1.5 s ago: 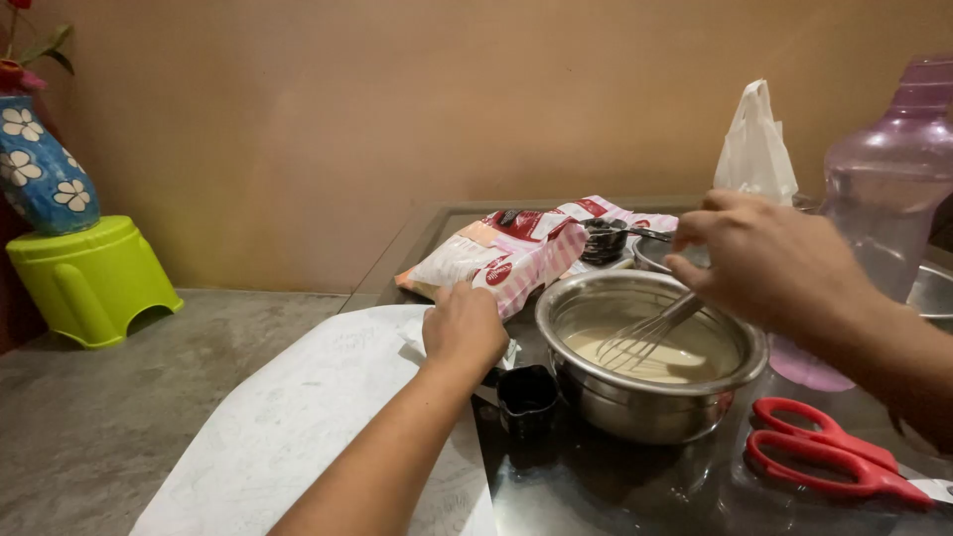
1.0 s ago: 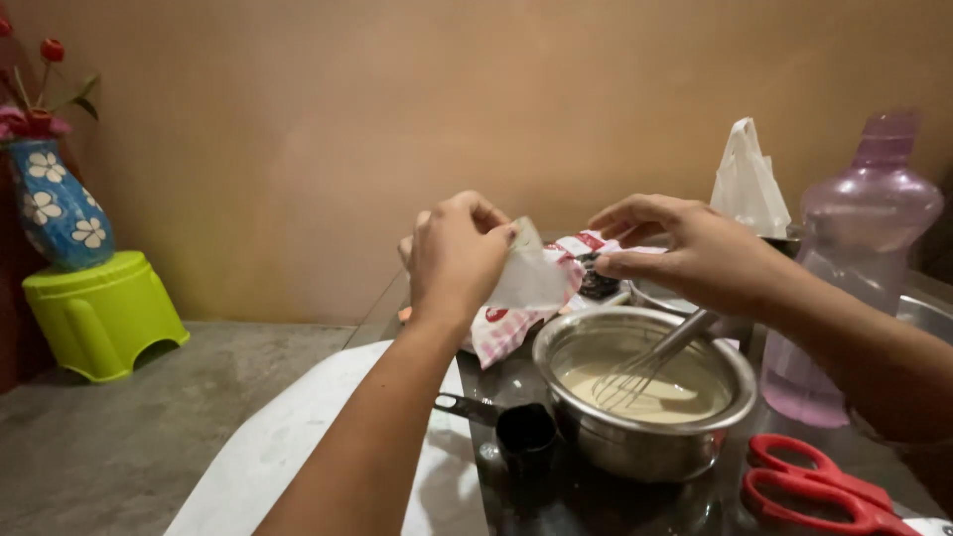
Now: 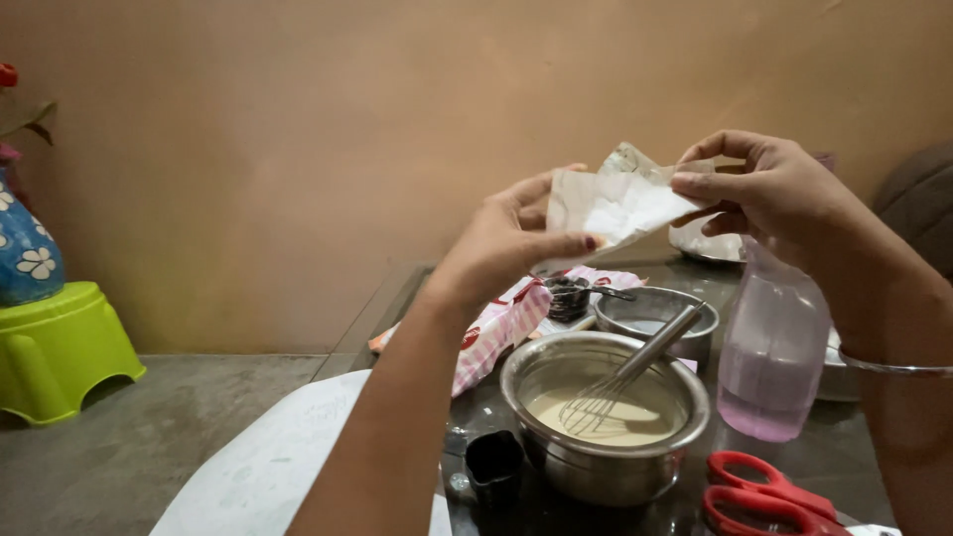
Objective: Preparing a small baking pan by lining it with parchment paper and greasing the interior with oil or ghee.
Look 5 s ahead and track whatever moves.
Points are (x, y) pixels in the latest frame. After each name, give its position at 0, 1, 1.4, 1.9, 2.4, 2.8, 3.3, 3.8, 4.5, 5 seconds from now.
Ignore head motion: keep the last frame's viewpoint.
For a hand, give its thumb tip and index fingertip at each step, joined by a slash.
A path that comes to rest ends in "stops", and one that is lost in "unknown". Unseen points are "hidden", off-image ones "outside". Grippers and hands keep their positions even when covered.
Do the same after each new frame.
small printed parchment paper piece: (622, 205) (594, 182) (601, 237) (598, 267) (604, 244) (599, 234) (589, 216) (593, 254) (601, 288) (598, 299)
left hand: (591, 241)/(582, 170) (546, 218)/(506, 142) (529, 237)/(557, 221) (567, 210)/(576, 199) (589, 273)/(585, 162) (590, 259)/(607, 189) (585, 227)/(560, 135) (570, 213)/(570, 168) (574, 214)/(594, 193) (589, 212)/(591, 198)
right hand: (682, 177)/(680, 172) (648, 185)/(634, 186) (656, 205)/(625, 217) (626, 250)/(605, 194) (640, 203)/(635, 190) (641, 196)/(641, 197) (626, 191)/(630, 175) (615, 222)/(616, 201) (631, 203)/(614, 202) (623, 212)/(605, 209)

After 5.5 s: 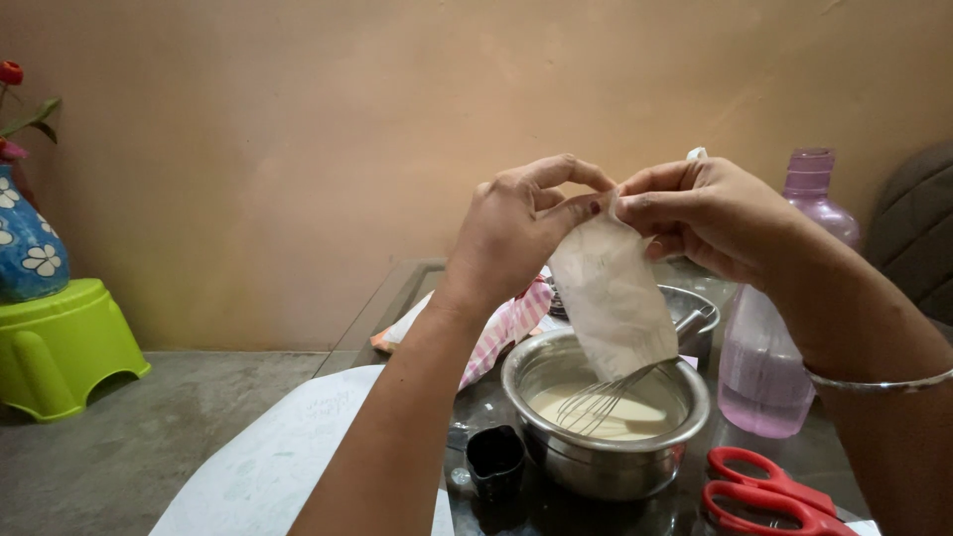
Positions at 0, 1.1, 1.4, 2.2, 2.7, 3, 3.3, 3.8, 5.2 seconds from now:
small printed parchment paper piece: (612, 290) (618, 268) (615, 281) (600, 246) (598, 213) (601, 187) (617, 226) (591, 213) (611, 256)
left hand: (598, 202)/(606, 185) (588, 196)/(583, 194) (586, 192)/(586, 187) (571, 191)/(565, 199) (575, 196)/(557, 182) (560, 199)/(572, 194) (556, 208)/(594, 201) (573, 224)/(579, 193) (594, 221)/(588, 213)
right hand: (629, 203)/(620, 207) (617, 195)/(610, 200) (613, 195)/(607, 196) (609, 199)/(603, 196) (621, 203)/(613, 185) (626, 198)/(614, 190) (644, 193)/(626, 196) (618, 216)/(598, 191) (617, 210)/(613, 215)

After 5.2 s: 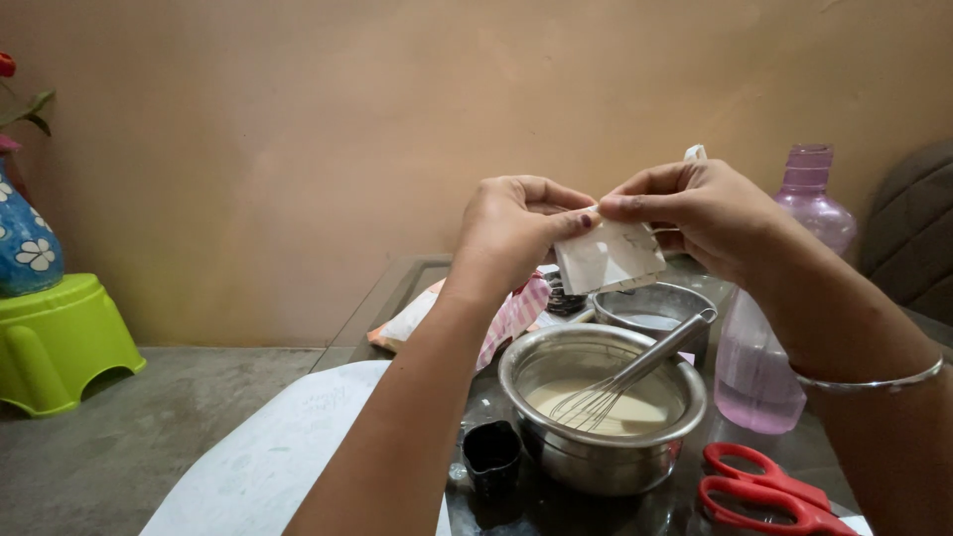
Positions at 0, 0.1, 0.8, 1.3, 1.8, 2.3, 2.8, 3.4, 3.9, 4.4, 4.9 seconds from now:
small printed parchment paper piece: (609, 250) (610, 252) (592, 205) (594, 191) (592, 195) (595, 212) (611, 232) (651, 235) (675, 292) (696, 330) (695, 325)
left hand: (593, 215)/(587, 207) (590, 213)/(583, 218) (581, 213)/(577, 203) (579, 218)/(582, 210) (573, 204)/(583, 217) (587, 214)/(566, 122) (594, 220)/(606, 143) (637, 241)/(649, 184) (661, 297)/(679, 246) (679, 333)/(698, 281) (684, 342)/(691, 278)
right hand: (616, 203)/(611, 209) (614, 208)/(615, 214) (632, 196)/(633, 179) (623, 210)/(629, 176) (618, 219)/(611, 179) (623, 234)/(629, 190) (638, 214)/(629, 210) (710, 146)/(707, 149) (680, 254)/(680, 235) (704, 306)/(715, 305) (724, 364)/(739, 358)

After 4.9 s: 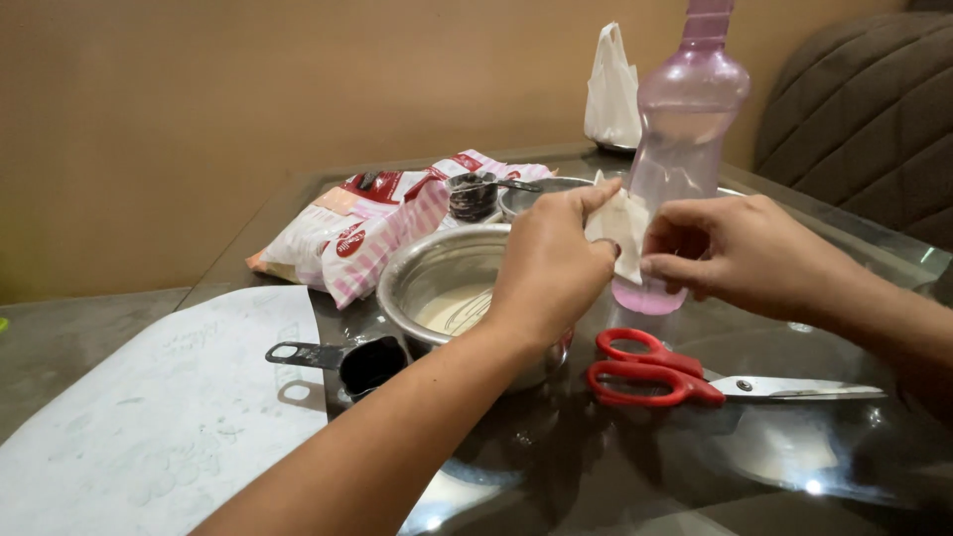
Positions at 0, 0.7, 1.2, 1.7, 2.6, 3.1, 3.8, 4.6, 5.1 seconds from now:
small printed parchment paper piece: (619, 228) (617, 231) (595, 195) (569, 135) (365, 27) (313, 12) (241, 136) (316, 189) (305, 199)
red-handled scissors: (692, 380) (681, 388) (676, 295) (822, 25) outside (246, 62) (306, 128) (321, 194) (301, 220)
left hand: (608, 247)/(615, 176) (607, 247)/(611, 175) (578, 215)/(604, 161) (554, 149)/(561, 98) (315, 1)/(337, 39) outside/(291, 3) (229, 129)/(214, 109) (308, 175)/(301, 158) (294, 187)/(281, 171)
right hand: (648, 268)/(662, 261) (656, 389)/(648, 355) (649, 332)/(666, 271) (737, 152)/(789, 70) (350, 163)/(313, 150) (327, 105)/(326, 106) (368, 110)/(353, 135) (374, 160)/(352, 178) (341, 173)/(337, 205)

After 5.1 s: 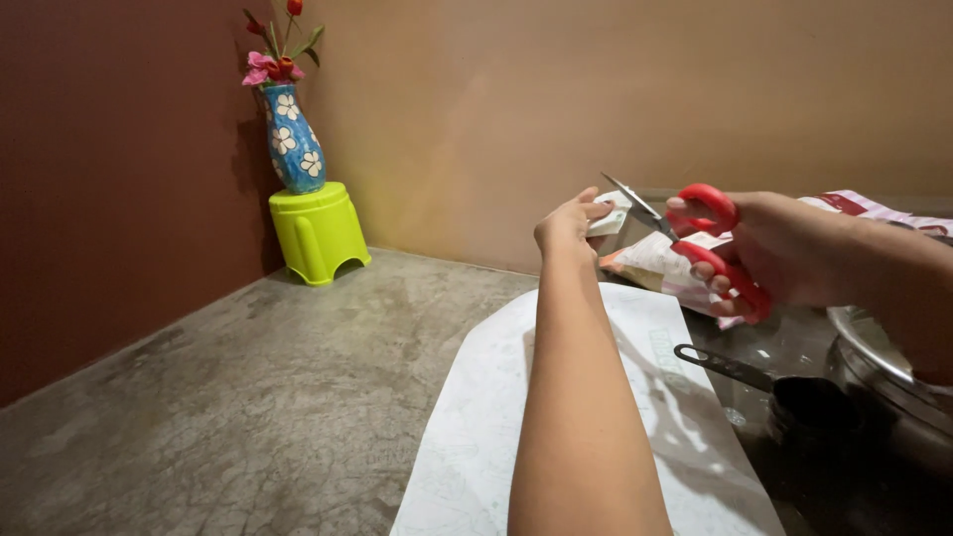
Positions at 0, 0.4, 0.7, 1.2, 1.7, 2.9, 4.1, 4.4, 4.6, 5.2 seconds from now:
small printed parchment paper piece: (610, 214) (612, 215) (612, 213) (614, 214) (620, 217) (571, 197) (596, 155) (613, 162) (632, 186) (626, 209)
red-handled scissors: (688, 241) (674, 245) (672, 246) (683, 243) (699, 236) (692, 233) (636, 325) (647, 402) (656, 407) (658, 409)
left hand: (606, 204)/(595, 188) (611, 209)/(599, 196) (609, 207)/(596, 192) (611, 207)/(599, 192) (622, 213)/(610, 192) (558, 192)/(560, 176) (581, 153)/(569, 129) (602, 158)/(593, 132) (625, 176)/(621, 155) (619, 203)/(621, 179)
right hand: (687, 200)/(670, 227) (684, 213)/(651, 225) (668, 212)/(656, 246) (696, 224)/(664, 228) (712, 224)/(674, 219) (706, 218)/(685, 233) (633, 306)/(626, 314) (606, 367)/(618, 353) (626, 369)/(644, 363) (651, 370)/(649, 367)

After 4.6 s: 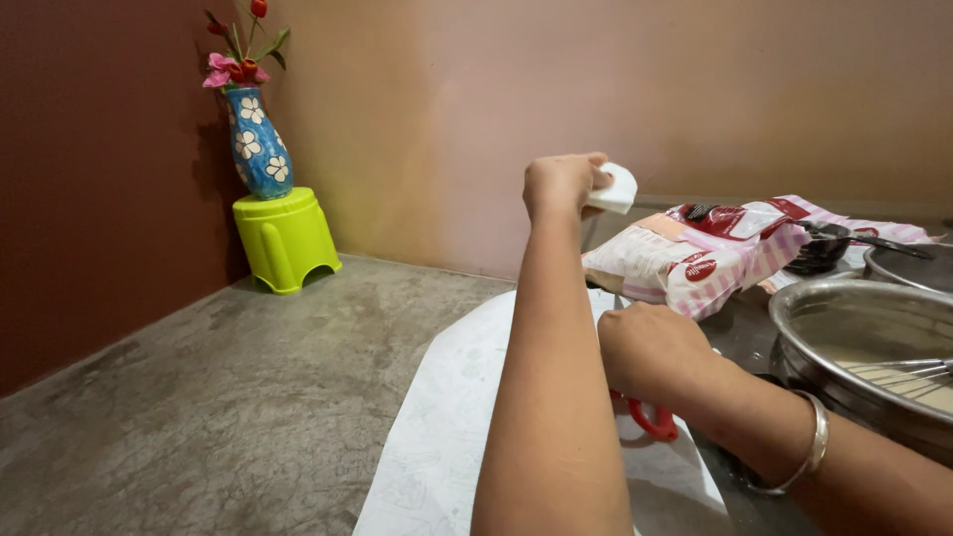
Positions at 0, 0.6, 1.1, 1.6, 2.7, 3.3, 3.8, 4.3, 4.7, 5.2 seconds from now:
small printed parchment paper piece: (614, 188) (608, 211) (615, 202) (702, 201) (877, 172) (905, 195) (912, 193) (888, 176) (882, 167) (857, 147)
red-handled scissors: (645, 409) (647, 411) (667, 418) stops
left hand: (607, 178)/(603, 157) (602, 205)/(603, 181) (604, 197)/(591, 162) (699, 175)/(682, 164) (848, 137)/(833, 175) (869, 167)/(850, 173) (881, 173)/(854, 196) (841, 132)/(818, 188) (810, 144)/(814, 163) (759, 130)/(766, 143)
right hand: (611, 371)/(629, 364) (635, 371)/(634, 369) (638, 256)/(662, 229) (707, 215)/(718, 162) (925, 166)/outside (946, 147)/outside outside outside outside outside

